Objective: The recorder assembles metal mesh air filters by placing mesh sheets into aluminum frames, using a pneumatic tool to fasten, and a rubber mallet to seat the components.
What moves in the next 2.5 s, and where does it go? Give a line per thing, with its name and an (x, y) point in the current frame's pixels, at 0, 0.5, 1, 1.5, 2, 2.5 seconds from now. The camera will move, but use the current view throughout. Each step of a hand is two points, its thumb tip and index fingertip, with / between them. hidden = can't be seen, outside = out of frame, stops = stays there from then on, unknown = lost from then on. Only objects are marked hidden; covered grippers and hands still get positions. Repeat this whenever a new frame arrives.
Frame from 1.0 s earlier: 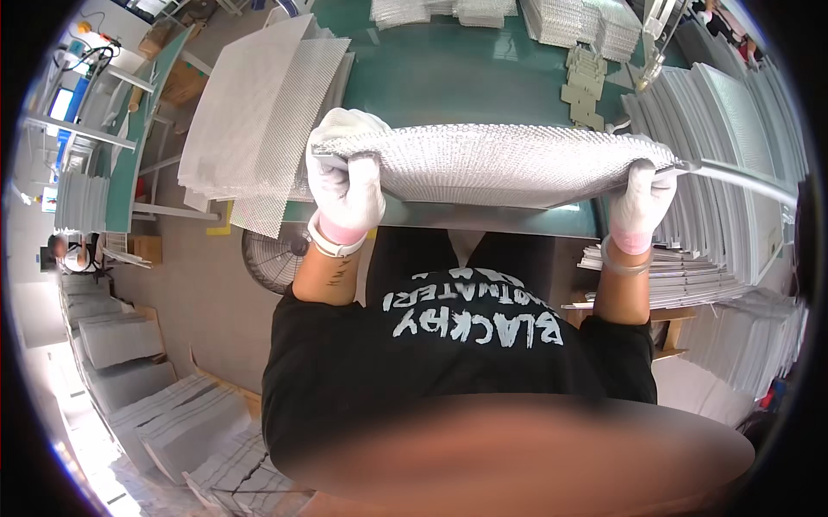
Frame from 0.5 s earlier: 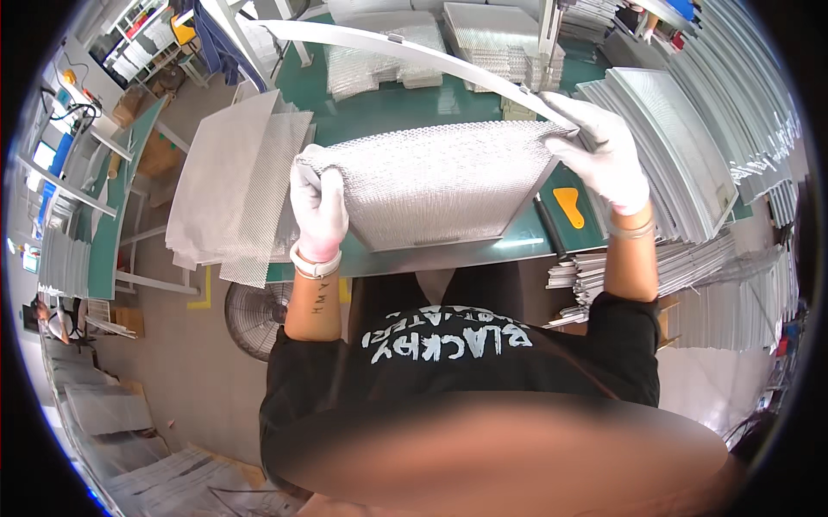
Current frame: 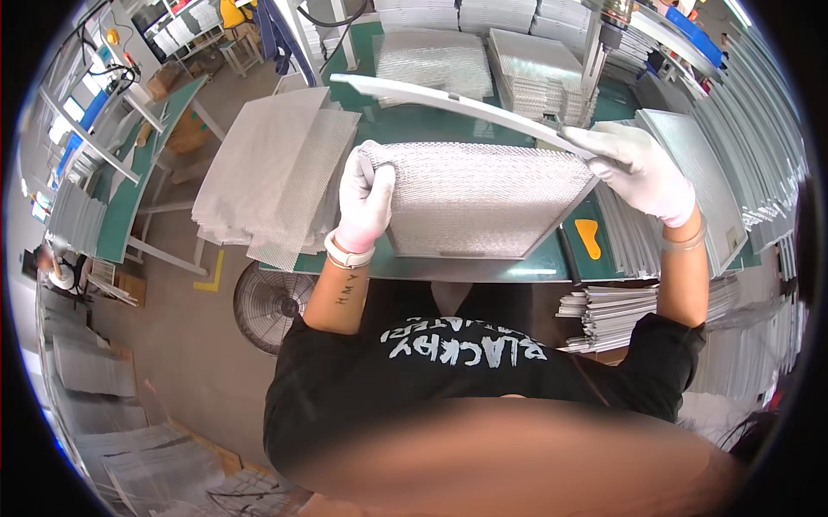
silver mesh filter panel: (472, 198) (463, 206) (457, 206) (457, 207) (457, 207) (452, 200)
aluminum frame strip: (479, 110) (461, 158) (449, 156) (452, 157) (440, 152) (426, 139)
left hand: (388, 167)/(386, 155) (390, 177)/(389, 160) (385, 172)/(381, 162) (388, 168)/(381, 157) (390, 166)/(370, 141) (388, 148)/(352, 133)
right hand: (600, 168)/(569, 131) (569, 181)/(551, 163) (557, 186)/(509, 154) (523, 182)/(493, 158) (478, 167)/(426, 133) (481, 159)/(425, 127)

